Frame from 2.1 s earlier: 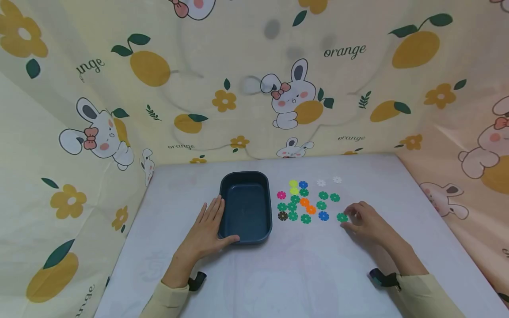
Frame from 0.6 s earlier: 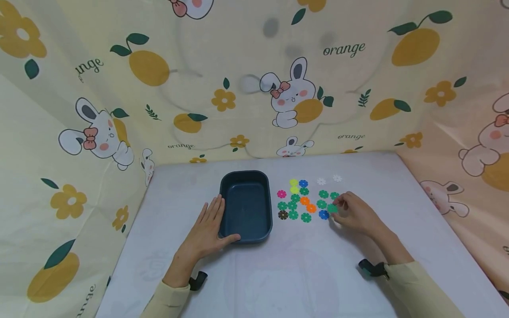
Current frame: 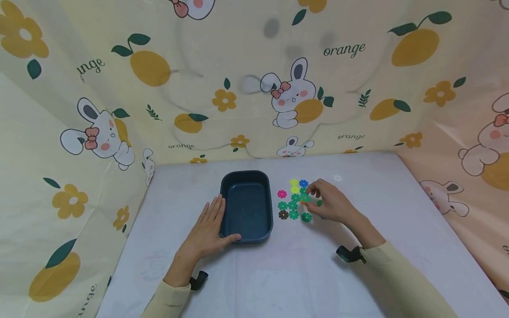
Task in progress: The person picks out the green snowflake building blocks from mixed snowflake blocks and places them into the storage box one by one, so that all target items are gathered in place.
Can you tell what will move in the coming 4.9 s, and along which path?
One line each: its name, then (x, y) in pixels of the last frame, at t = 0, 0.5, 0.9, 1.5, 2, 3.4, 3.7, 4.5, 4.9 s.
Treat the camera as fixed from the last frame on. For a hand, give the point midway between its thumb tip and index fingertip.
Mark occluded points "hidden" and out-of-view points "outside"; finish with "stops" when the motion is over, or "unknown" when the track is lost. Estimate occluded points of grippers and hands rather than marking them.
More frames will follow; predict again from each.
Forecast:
green snowflake block: (306, 199) (277, 190) (255, 189) (242, 191) (237, 196) (238, 202) stops
right hand: (311, 200) (283, 193) (262, 191) (249, 192) (244, 196) (245, 195) (254, 192) (302, 192) (322, 194)

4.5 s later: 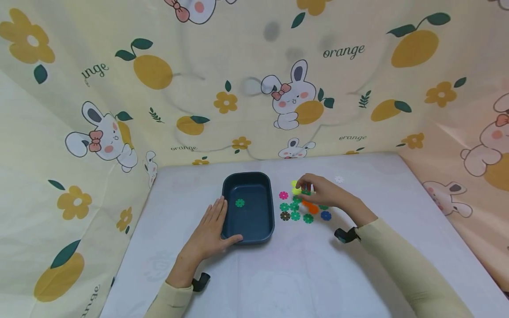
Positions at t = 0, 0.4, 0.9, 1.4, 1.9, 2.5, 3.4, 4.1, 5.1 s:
green snowflake block: (336, 197) (336, 197) (336, 197) (337, 197) (337, 196) (324, 189) (281, 184) (254, 190) (245, 194)
right hand: (303, 193) (324, 195) (339, 198) (342, 199) (341, 198) (329, 191) (287, 186) (259, 191) (249, 194)

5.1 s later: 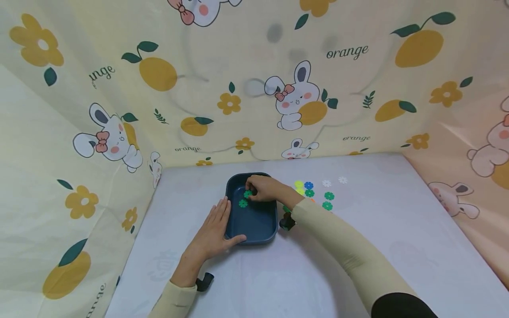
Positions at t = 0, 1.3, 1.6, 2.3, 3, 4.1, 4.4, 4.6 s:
right hand: (252, 194) (264, 186) (280, 182) (319, 188) (338, 197) (334, 198) stops

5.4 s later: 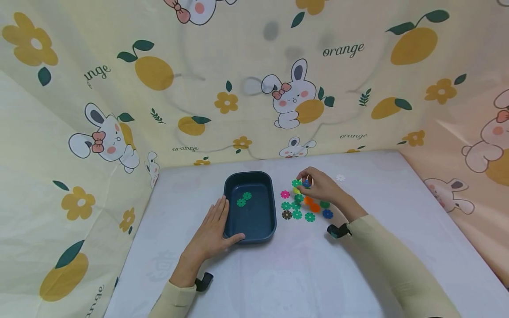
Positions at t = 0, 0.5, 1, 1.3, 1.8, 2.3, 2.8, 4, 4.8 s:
green snowflake block: (297, 183) (274, 183) (256, 193) (250, 199) (244, 211) (242, 217) stops
right hand: (303, 185) (280, 185) (262, 194) (257, 198) (249, 209) (247, 217) (255, 205) (322, 198) (331, 205)

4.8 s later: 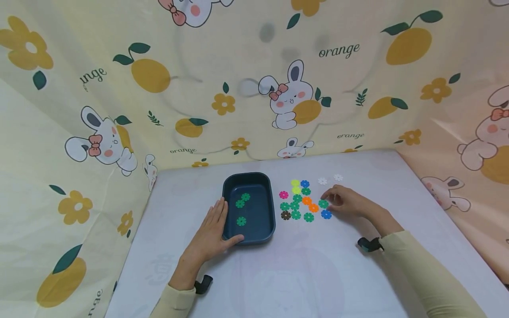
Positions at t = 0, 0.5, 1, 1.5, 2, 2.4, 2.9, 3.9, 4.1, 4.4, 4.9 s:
green snowflake block: (323, 204) (323, 204) (323, 203) (322, 202) (315, 200) (299, 195) (273, 196) (245, 208) (244, 210) stops
right hand: (329, 205) (327, 205) (327, 204) (327, 204) (322, 198) (306, 192) (280, 192) (250, 204) stops

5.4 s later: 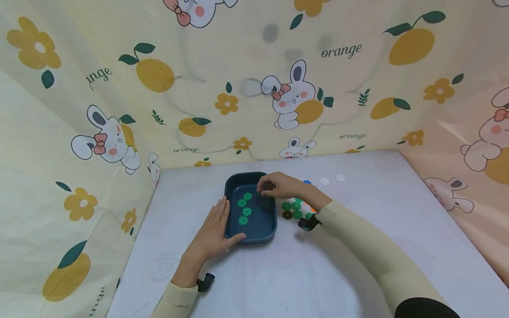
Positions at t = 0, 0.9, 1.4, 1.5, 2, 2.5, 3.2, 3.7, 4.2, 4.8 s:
green snowflake block: (308, 191) (308, 191) (308, 191) (308, 191) (307, 191) (308, 190) (302, 185) (285, 183) (265, 192) (252, 209)
right hand: (265, 193) (308, 189) (315, 191) (315, 191) (313, 192) (312, 190) (308, 183) (290, 180) (270, 190) (256, 205)

